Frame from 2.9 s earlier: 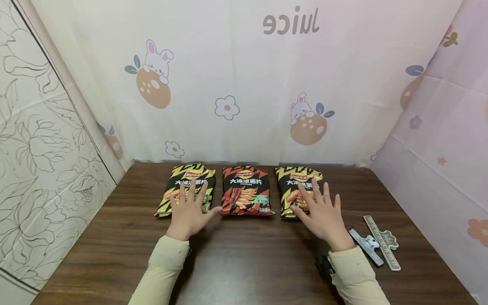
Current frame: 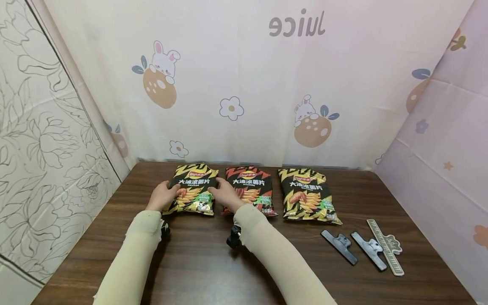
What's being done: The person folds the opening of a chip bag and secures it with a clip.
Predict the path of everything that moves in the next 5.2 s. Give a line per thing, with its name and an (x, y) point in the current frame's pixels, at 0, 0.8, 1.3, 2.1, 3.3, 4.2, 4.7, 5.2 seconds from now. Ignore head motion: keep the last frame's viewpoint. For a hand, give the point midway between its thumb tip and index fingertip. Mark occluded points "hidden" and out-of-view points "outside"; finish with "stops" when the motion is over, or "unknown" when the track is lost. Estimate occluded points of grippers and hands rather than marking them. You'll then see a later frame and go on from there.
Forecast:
yellow and black chip bag: (192, 188) (193, 188) (192, 188) (190, 190) (193, 195) (198, 197) (203, 200) (212, 202)
right hand: (219, 183) (218, 184) (219, 185) (222, 184) (225, 189) (230, 192) (237, 195) (246, 197)

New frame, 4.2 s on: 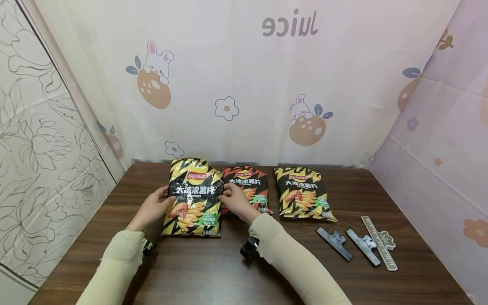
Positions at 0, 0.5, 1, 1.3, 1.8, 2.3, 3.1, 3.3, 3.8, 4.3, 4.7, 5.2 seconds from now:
yellow and black chip bag: (194, 197) (199, 199) (208, 202) (213, 203) (220, 206) (230, 207) (239, 208) (241, 208) (246, 209) (249, 209) stops
left hand: (178, 191) (184, 194) (191, 197) (195, 198) (201, 201) (209, 202) (218, 204) (221, 204) (226, 205) (230, 206) (232, 203) (235, 203)
right hand: (226, 192) (233, 194) (242, 196) (247, 198) (256, 200) (265, 204) (274, 205) (276, 205) (282, 206) (285, 206) stops

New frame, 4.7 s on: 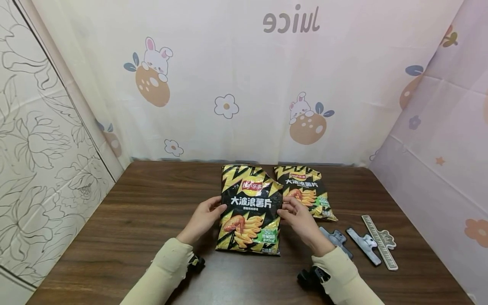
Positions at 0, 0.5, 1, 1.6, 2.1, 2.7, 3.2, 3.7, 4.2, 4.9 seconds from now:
left hand: (233, 202) (235, 202) (235, 203) (235, 204) (234, 204) (234, 204) (231, 195) (227, 174) (247, 162) (261, 164)
right hand: (286, 205) (288, 204) (290, 193) (287, 188) stops

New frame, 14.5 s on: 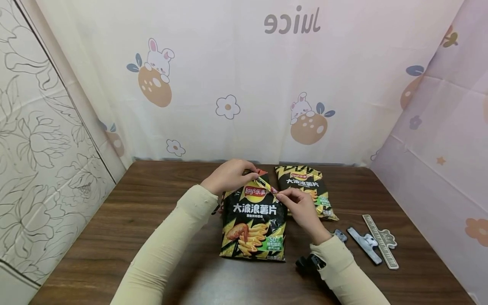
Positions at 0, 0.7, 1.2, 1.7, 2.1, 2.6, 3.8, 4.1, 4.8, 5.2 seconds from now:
right hand: (285, 196) (286, 197) (286, 197) (292, 198) (306, 196) (332, 197) (347, 227) (346, 231) (343, 235) (343, 234)

